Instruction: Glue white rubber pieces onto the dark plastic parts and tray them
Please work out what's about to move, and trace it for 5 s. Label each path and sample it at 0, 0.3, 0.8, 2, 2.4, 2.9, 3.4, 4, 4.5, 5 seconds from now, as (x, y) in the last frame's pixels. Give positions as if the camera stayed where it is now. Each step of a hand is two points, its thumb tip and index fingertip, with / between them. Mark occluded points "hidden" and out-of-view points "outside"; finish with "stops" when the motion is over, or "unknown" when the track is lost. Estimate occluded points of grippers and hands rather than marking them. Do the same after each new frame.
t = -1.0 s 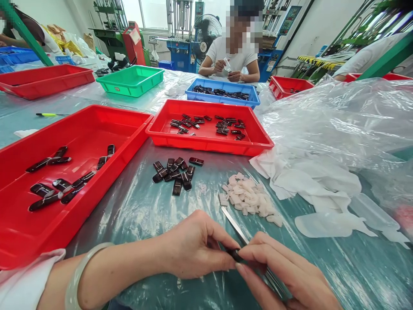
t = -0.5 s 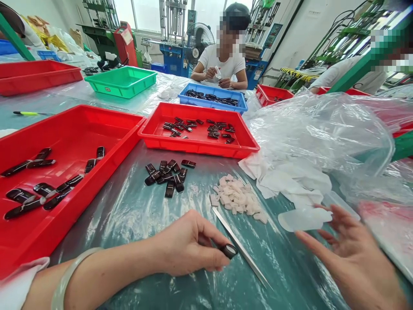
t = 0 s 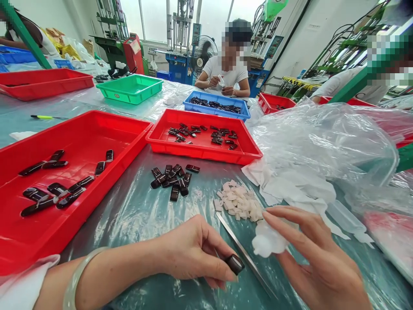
dark plastic part: (236, 264) (234, 267) (235, 268) (234, 270) (236, 272) (237, 276) (236, 275) (234, 276) (232, 272) (227, 258)
translucent glue squeeze bottle: (270, 237) (263, 241) (262, 245) (265, 251) (263, 249) (263, 249) (267, 254) (283, 241) (322, 234) (326, 233)
left hand: (240, 283)/(244, 273) (241, 286)/(243, 280) (241, 287)/(245, 281) (238, 288)/(243, 285) (239, 290)/(242, 290) (240, 295)/(242, 292) (239, 293)/(245, 286) (238, 297)/(245, 281) (235, 289)/(243, 278) (228, 272)/(232, 262)
right hand: (280, 234)/(263, 218) (277, 236)/(250, 228) (277, 255)/(249, 235) (279, 253)/(249, 244) (277, 254)/(248, 242) (274, 257)/(249, 241) (278, 259)/(249, 245) (278, 241)/(271, 218) (301, 231)/(305, 220) (294, 249)/(286, 241)

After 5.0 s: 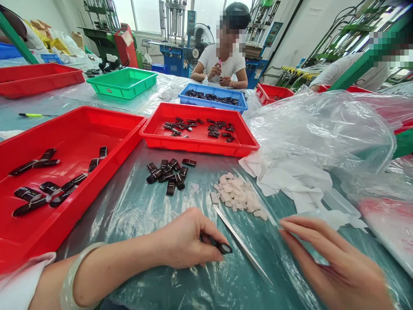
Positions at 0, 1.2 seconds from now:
right hand: (290, 237)/(282, 229) (259, 227)/(244, 227)

